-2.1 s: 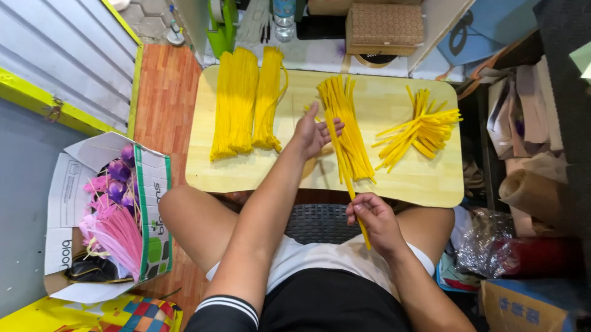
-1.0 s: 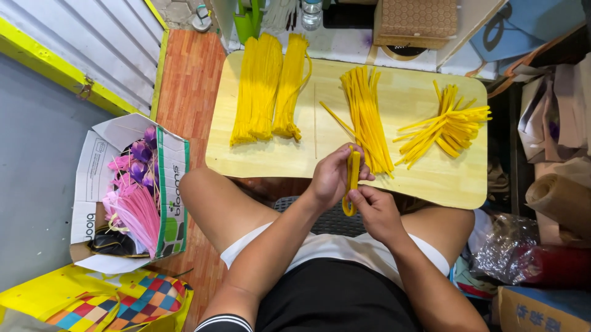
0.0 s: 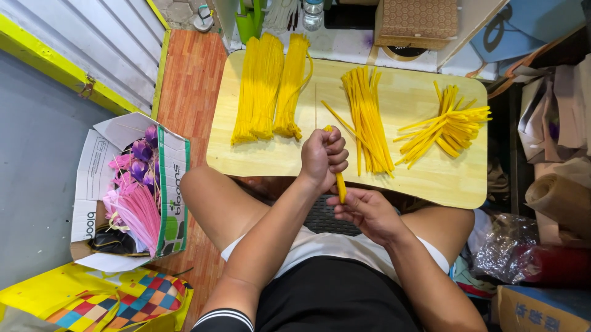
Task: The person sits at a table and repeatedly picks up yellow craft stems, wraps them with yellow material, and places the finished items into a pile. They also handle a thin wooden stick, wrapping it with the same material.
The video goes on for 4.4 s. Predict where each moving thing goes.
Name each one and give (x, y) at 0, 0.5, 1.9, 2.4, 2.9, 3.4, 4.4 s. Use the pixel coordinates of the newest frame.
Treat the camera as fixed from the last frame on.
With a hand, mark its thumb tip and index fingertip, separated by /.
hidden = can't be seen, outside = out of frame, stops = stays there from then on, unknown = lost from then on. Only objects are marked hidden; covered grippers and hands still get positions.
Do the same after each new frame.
small bunch of yellow craft stems: (338, 175) (332, 174) (346, 166) (343, 170) (344, 172) (339, 166) (328, 154)
single yellow craft stem: (346, 125) (346, 125) (346, 125) (346, 125) (346, 125) (346, 125) (422, 151)
left hand: (332, 133)/(329, 139) (328, 135)/(324, 141) (344, 157)/(356, 161) (341, 156)/(342, 160) (345, 158)/(346, 161) (346, 185)/(346, 174) (325, 155)/(338, 160)
right hand: (346, 195)/(333, 192) (333, 197)/(328, 198) (345, 179)/(342, 182) (353, 177)/(345, 180) (346, 184)/(344, 187) (342, 202)/(344, 204) (415, 159)/(412, 142)

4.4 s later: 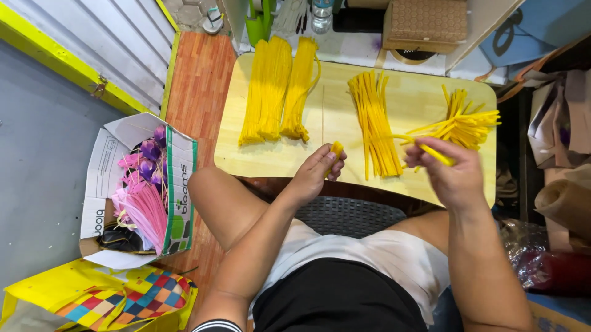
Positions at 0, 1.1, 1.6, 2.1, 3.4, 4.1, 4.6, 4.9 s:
small bunch of yellow craft stems: (335, 152) (373, 165) (377, 168) (369, 167) (379, 178) (380, 177) (376, 174) (314, 147)
single yellow craft stem: (429, 150) (395, 185) (398, 185) (398, 183) (404, 192) (403, 190) (383, 177) (356, 171)
left hand: (332, 153)/(344, 158) (369, 165)/(384, 165) (375, 170)/(389, 161) (369, 172)/(379, 158) (380, 182)/(390, 166) (382, 184)/(391, 165) (380, 178)/(388, 170) (322, 145)/(330, 149)
right hand: (422, 158)/(419, 141) (388, 178)/(385, 176) (392, 176)/(390, 175) (391, 179)/(389, 178) (392, 180)/(389, 183) (393, 184)/(396, 180) (383, 182)/(390, 174) (432, 188)/(432, 184)

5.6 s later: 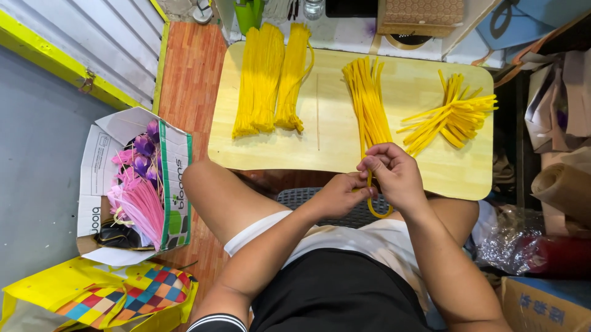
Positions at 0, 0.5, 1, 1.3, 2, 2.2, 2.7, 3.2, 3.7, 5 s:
single yellow craft stem: (371, 198) (386, 167) (397, 167) (397, 147) (365, 171) (373, 182) (418, 252) (383, 158) (375, 190) (451, 66)
left hand: (375, 192)/(376, 196) (382, 180)/(389, 178) (378, 181)/(383, 194) (360, 176)/(364, 186) (347, 169)/(345, 164) (353, 174)/(352, 166) (363, 212)/(361, 227) (351, 186)/(357, 181) (357, 184)/(358, 194) (366, 170)/(375, 166)
right hand: (365, 156)/(366, 154) (450, 118)/(438, 119) (452, 121)/(446, 132) (436, 115)/(436, 121) (358, 162)/(359, 170) (359, 160)/(356, 172) (375, 222)/(365, 217) (366, 183)/(367, 183) (371, 181)/(367, 179) (467, 73)/(463, 69)

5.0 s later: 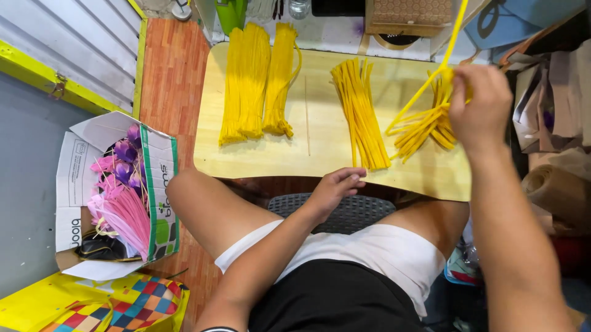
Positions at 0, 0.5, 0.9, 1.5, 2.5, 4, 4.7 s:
small bunch of yellow craft stems: hidden hidden hidden (347, 166) (352, 179) (338, 176) (354, 168)
left hand: (357, 176)/(366, 171) (332, 175)/(338, 178) (329, 173)/(334, 175) (345, 132)/(354, 130) (348, 154)/(360, 157) (340, 145)/(339, 151) (349, 165)/(359, 169)
right hand: (457, 77)/(453, 73) (446, 103)/(452, 96) (353, 147)/(360, 149) (358, 197)/(362, 184) (350, 169)/(344, 166) (353, 190)/(346, 180) (349, 180)/(344, 174)

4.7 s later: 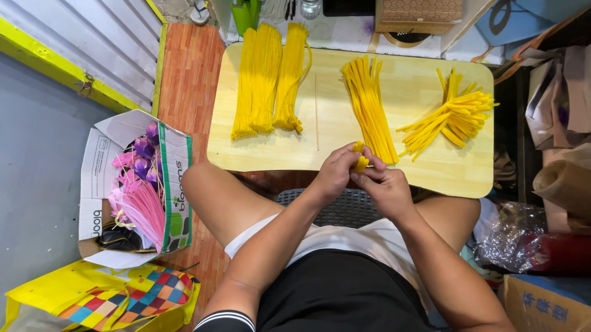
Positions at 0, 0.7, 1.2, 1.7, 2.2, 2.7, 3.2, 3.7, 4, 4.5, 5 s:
small bunch of yellow craft stems: (359, 159) (353, 153) (351, 154) (345, 159) (339, 163) (327, 137) (338, 125) (353, 141) (358, 145) (363, 151) (369, 156)
single yellow craft stem: hidden hidden hidden hidden hidden (393, 86) (380, 152) (382, 156) (388, 169) (391, 171) (394, 171)
left hand: (354, 155)/(364, 159) (354, 135)/(365, 151) (357, 140)/(367, 157) (350, 191)/(345, 181) (335, 163)/(340, 172) (324, 139)/(333, 144) (334, 127)/(352, 123) (351, 144)/(369, 138) (356, 148)/(369, 153) (357, 153)/(379, 142) (363, 160)/(383, 147)
right hand: (355, 171)/(350, 165) (356, 168)/(352, 160) (349, 172)/(346, 170) (350, 190)/(352, 178) (385, 98)/(385, 97) (398, 87)/(400, 84) (387, 159)/(387, 156) (386, 162)/(378, 162) (378, 169)/(381, 149) (378, 160)/(377, 161) (382, 160)/(382, 161)

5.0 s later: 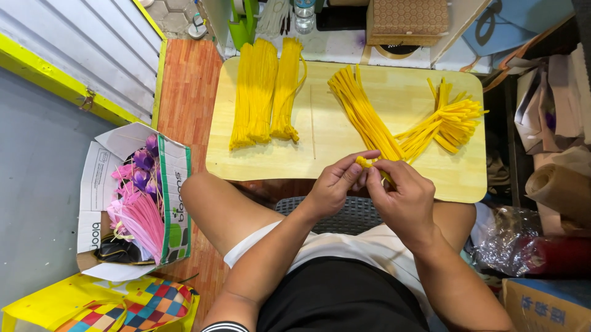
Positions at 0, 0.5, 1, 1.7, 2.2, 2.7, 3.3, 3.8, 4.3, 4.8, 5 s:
small bunch of yellow craft stems: (362, 162) (366, 167) (363, 165) (308, 140) hidden hidden hidden hidden hidden hidden hidden
single yellow craft stem: (386, 176) (390, 180) (381, 171) (387, 162) (362, 199) (399, 169) (395, 169) (392, 175) (365, 155) (347, 179) (349, 173)
left hand: (357, 166)/(375, 153) (365, 172)/(381, 157) (365, 170)/(375, 149) (311, 141)/(322, 143) (364, 177)/(367, 184) (371, 184)/(380, 185) (377, 180)/(387, 185) (373, 189)/(379, 195) (335, 179)/(339, 187) (342, 183)/(342, 185) (339, 180)/(337, 176)
right hand: (374, 166)/(374, 167) (375, 167)/(372, 168) (376, 172)/(381, 160) (448, 173)/(455, 169) (356, 164)/(351, 155) (426, 146)/(411, 142) (470, 134)/(452, 129) (454, 127)/(443, 127) (409, 130)/(441, 107) (351, 181)/(355, 177) (353, 179)/(366, 180)

